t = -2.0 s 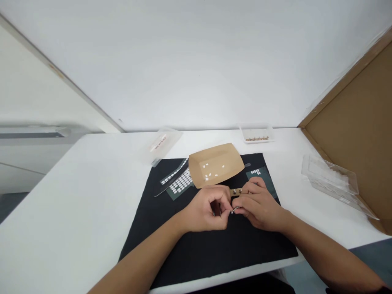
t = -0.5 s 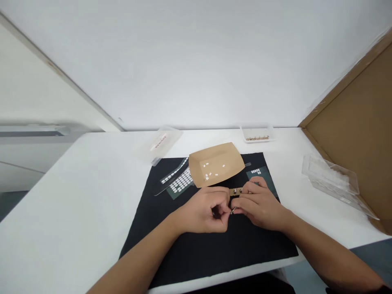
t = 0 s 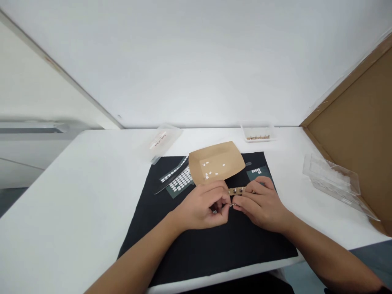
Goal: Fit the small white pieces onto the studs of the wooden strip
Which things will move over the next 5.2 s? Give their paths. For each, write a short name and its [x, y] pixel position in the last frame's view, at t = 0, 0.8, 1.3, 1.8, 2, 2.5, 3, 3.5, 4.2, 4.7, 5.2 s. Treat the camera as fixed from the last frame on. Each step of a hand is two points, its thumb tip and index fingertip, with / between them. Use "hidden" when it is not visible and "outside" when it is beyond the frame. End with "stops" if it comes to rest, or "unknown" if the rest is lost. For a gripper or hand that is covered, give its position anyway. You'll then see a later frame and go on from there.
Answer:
small metal stud: [232, 205] [233, 198] [233, 197] [233, 197] [233, 197] [236, 190] [241, 185] [249, 175] [252, 172] stops
left hand: [227, 205]/[228, 208] [230, 200]/[234, 199] [229, 198]/[232, 199] [228, 198]/[229, 202] [229, 198]/[229, 203] [228, 197]/[229, 201] [221, 180]/[218, 182] [210, 169]/[212, 167] [206, 166]/[208, 164] [208, 168]/[208, 171] [209, 169]/[210, 173]
right hand: [235, 201]/[236, 202] [237, 195]/[238, 197] [236, 195]/[236, 195] [236, 195]/[236, 196] [237, 193]/[238, 194] [240, 189]/[240, 190] [244, 184]/[242, 184] [252, 177]/[250, 175] [257, 174]/[253, 173] stops

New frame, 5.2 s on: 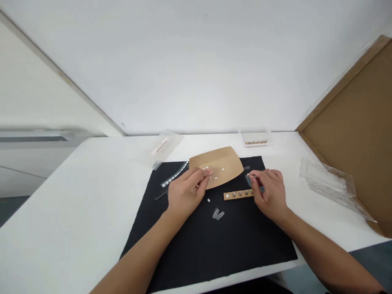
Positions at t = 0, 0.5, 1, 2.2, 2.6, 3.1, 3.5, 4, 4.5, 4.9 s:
small metal stud: [249, 175] [248, 175] [248, 176] [234, 193] [234, 193] [233, 200] hidden hidden hidden hidden
left hand: [209, 173]/[210, 177] [208, 172]/[206, 168] [209, 171]/[203, 170] [231, 200]/[235, 194] [230, 197]/[234, 194] [229, 202]/[234, 200] [223, 200]/[225, 201] stops
right hand: [253, 177]/[249, 177] [252, 177]/[248, 177] [251, 178]/[248, 177] [238, 193]/[233, 192] [236, 195]/[232, 195] [232, 203]/[230, 199] [231, 205]/[231, 195] [234, 201]/[232, 193] [236, 200]/[232, 189] [236, 200]/[234, 192]

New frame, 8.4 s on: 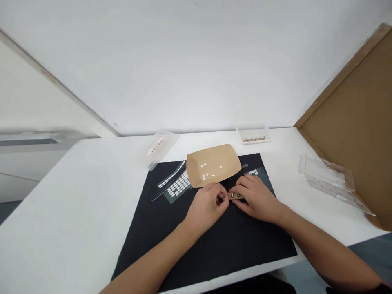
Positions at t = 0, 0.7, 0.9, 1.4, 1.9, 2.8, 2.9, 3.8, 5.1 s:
left hand: [223, 196]/[225, 199] [222, 197]/[225, 198] [223, 198]/[225, 199] [223, 197]/[225, 198] [224, 198]/[225, 198] [226, 200]/[236, 193] [228, 201]/[237, 195] [231, 196]/[233, 196] [229, 205]/[233, 208]
right hand: [234, 199]/[232, 195] [234, 200]/[232, 195] [234, 200]/[232, 195] [234, 200]/[232, 194] [232, 197]/[235, 196] [235, 196]/[236, 199] [235, 198]/[236, 202] stops

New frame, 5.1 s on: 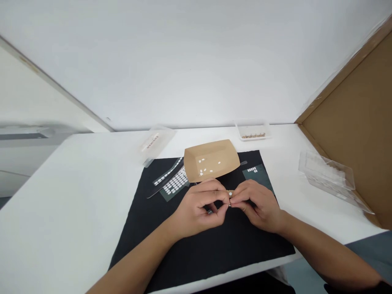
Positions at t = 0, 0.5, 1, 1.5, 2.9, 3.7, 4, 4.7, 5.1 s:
small metal stud: [230, 204] [228, 202] [230, 200] [230, 195] [230, 212] [233, 205] [233, 203] [232, 192] [230, 196]
left hand: [226, 205]/[230, 207] [223, 208]/[226, 209] [231, 204]/[227, 204] [232, 200]/[227, 197] [227, 211]/[229, 217] [228, 212]/[230, 207] [232, 208]/[230, 206] [228, 196]/[229, 199] [228, 200]/[226, 202]
right hand: [234, 203]/[232, 203] [230, 202]/[229, 202] [231, 199]/[231, 199] [234, 195]/[233, 196] [240, 213]/[231, 217] [242, 201]/[236, 209] [240, 200]/[234, 204] [238, 189]/[232, 190] [235, 194]/[230, 195]

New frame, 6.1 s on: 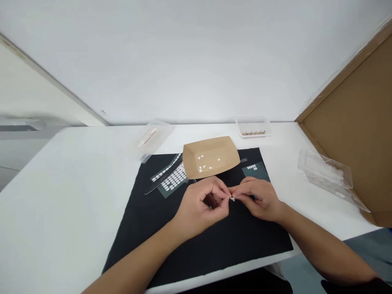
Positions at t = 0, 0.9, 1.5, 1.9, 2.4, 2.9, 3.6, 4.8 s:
small metal stud: [233, 198] [238, 193] [237, 189] [235, 191] [235, 196] [234, 201] [236, 201] [232, 197]
left hand: [229, 200]/[224, 204] [215, 183]/[214, 188] [223, 185]/[226, 184] [229, 194]/[231, 195] [231, 196]/[235, 195] [231, 201]/[235, 205] [234, 200]/[232, 205] [197, 160]/[193, 165]
right hand: [237, 194]/[232, 198] [237, 190]/[234, 192] [236, 189]/[234, 188] [236, 189]/[232, 189] [235, 191]/[232, 191] [235, 197]/[233, 199] [237, 197]/[236, 200] [234, 194]/[233, 196]

